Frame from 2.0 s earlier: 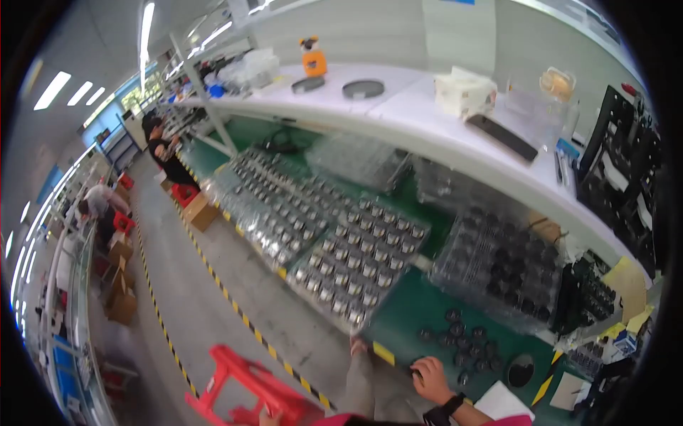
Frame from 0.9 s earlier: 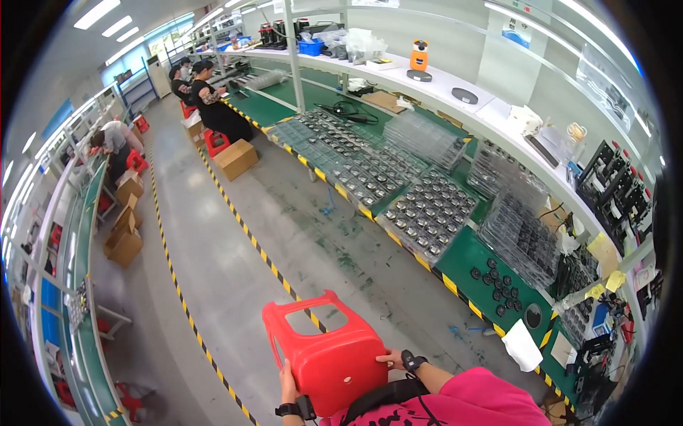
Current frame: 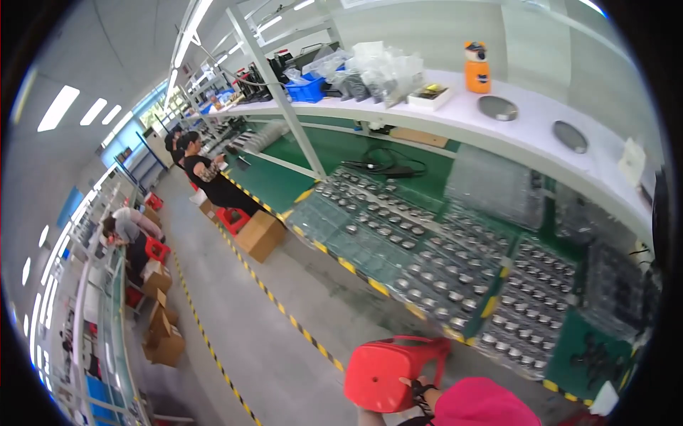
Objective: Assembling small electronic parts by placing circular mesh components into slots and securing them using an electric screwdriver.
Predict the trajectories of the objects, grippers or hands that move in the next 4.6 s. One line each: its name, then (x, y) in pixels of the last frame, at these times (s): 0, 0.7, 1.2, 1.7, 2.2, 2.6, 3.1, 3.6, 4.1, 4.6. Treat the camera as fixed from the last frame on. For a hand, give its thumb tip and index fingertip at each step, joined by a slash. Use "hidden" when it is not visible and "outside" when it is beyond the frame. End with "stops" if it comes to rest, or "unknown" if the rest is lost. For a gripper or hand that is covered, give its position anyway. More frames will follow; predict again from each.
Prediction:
red plastic stool: (391, 373) (370, 348) (369, 322) (369, 322) (369, 322) (369, 322) hidden hidden hidden hidden
left hand: outside (280, 390)/(285, 390) (297, 360)/(300, 363) (306, 308)/(308, 313) (321, 227)/(323, 234) (350, 255)/(351, 261) (351, 253)/(348, 262) (353, 252)/(353, 259) stops
right hand: (401, 380)/(415, 381) (349, 360)/(351, 363) (396, 348)/(394, 351) (407, 302)/(403, 310) (402, 308)/(405, 305) (404, 311)/(404, 309) (398, 297)/(401, 302) (413, 301)/(411, 310) (409, 289)/(412, 300) (399, 249)/(408, 242)

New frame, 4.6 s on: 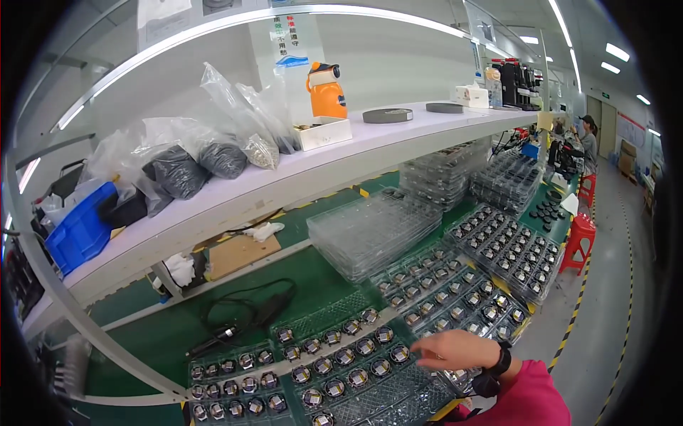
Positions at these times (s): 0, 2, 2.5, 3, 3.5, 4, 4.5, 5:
clear bag of black screws: (176, 168) (176, 168) (167, 172) (183, 167) (182, 169) (176, 156) (169, 160) (278, 249)

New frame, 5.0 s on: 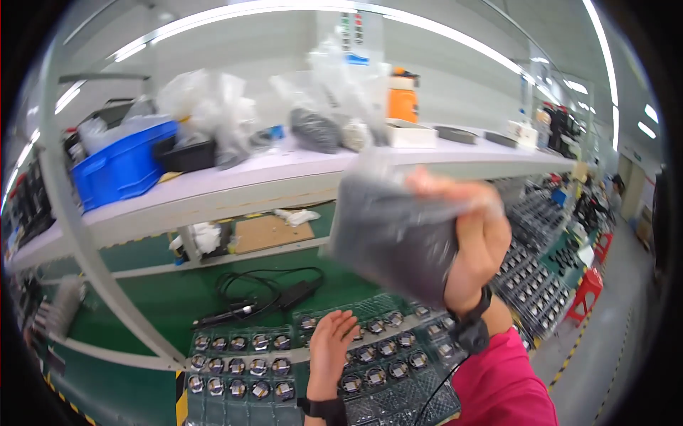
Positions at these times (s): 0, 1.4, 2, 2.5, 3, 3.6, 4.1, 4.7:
clear bag of black screws: (393, 232) (403, 386) (403, 385) (402, 386) (415, 380) (448, 380) (441, 384) (431, 397)
round gray perforated screw tray: (499, 140) (492, 138) (546, 160) (461, 347) stops
left hand: (331, 322)/(344, 314) (380, 372)/(399, 367) (375, 369)/(402, 363) (374, 371)/(402, 364) (379, 369)/(406, 361) (420, 370)/(446, 373) (420, 377)/(446, 378) (416, 375)/(440, 376)
right hand: (484, 200)/(444, 192) (491, 142)/(491, 136) (563, 178)/(562, 174) (473, 368)/(474, 363) (434, 401)/(448, 364) (442, 407)/(469, 355) (467, 393)/(460, 376) (453, 391)/(444, 379)

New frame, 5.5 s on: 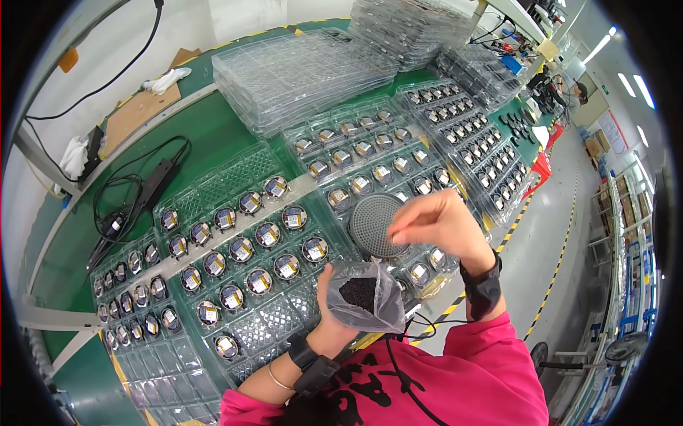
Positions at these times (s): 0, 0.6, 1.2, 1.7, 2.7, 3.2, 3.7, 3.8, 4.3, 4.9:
clear bag of black screws: (364, 296) (365, 297) (366, 296) (367, 296) (366, 299) (368, 297) (368, 297) (369, 297) (371, 298) (381, 291)
left hand: (324, 264)/(371, 262) (326, 264)/(367, 264) (327, 264)/(367, 264) (325, 263)/(372, 263) (327, 262)/(374, 261) (327, 264)/(367, 263) (326, 264)/(369, 263) (326, 263)/(370, 262) (325, 264)/(374, 261) (336, 258)/(381, 254)
right hand: (397, 242)/(389, 232) (398, 219)/(391, 211) (402, 218)/(395, 213) (398, 240)/(389, 243) (384, 284)/(376, 279) (401, 222)/(393, 216) (404, 221)/(394, 217) (406, 220)/(396, 216) (400, 250)/(391, 248) (383, 302)/(365, 295)

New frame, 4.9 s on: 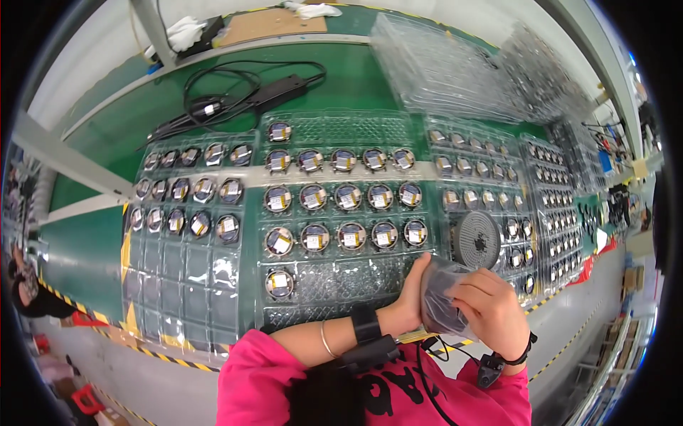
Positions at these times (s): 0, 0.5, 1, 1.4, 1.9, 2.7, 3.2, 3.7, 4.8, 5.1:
clear bag of black screws: (445, 298) (440, 299) (429, 301) (443, 297) (457, 291) (432, 265) outside hidden hidden hidden
left hand: (424, 249)/(460, 266) (426, 251)/(461, 268) (417, 250)/(454, 270) (426, 250)/(464, 269) (432, 249)/(468, 264) (409, 228)/(451, 231) (276, 205)/(377, 127) (221, 159)/(257, 150) (229, 141)/(244, 148) (216, 133)/(230, 139)
right hand: (459, 307)/(453, 293) (469, 302)/(461, 293) (495, 253)/(492, 242) (495, 250)/(493, 243) (466, 339)/(488, 264) (470, 294)/(475, 250) unknown

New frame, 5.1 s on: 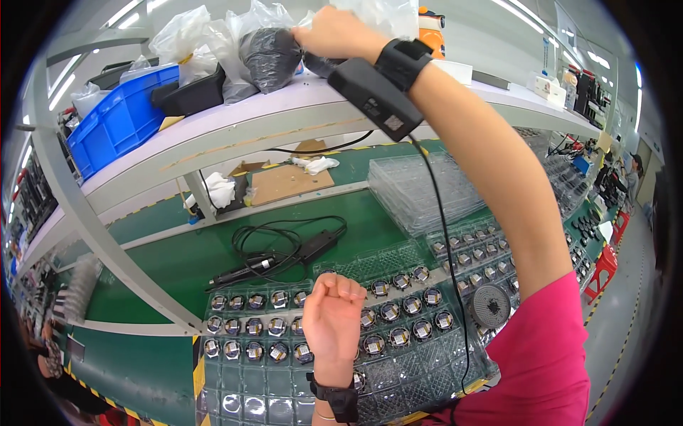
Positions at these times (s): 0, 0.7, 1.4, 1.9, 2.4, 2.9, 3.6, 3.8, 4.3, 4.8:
round gray perforated screw tray: (491, 306) (491, 306) (491, 306) (491, 306) (491, 306) (493, 307) (484, 306) (482, 306) (483, 318) (472, 338)
left hand: (319, 284)/(329, 286) (337, 283)/(345, 287) (321, 284)/(326, 286) (311, 285)/(314, 289) (333, 281)/(338, 285) (426, 306)/(431, 309) (438, 333)/(439, 333) (436, 334)/(439, 333) (444, 329)/(445, 318) (450, 329)/(449, 310)
right hand: (298, 33)/(310, 31) (313, 26)/(321, 34) (336, 17)/(344, 21) (343, 17)/(356, 19) (341, 15)/(366, 10) (486, 334)/(501, 288) (473, 333)/(500, 284) (473, 333)/(499, 285) (474, 354)/(500, 292) (468, 379)/(482, 321)

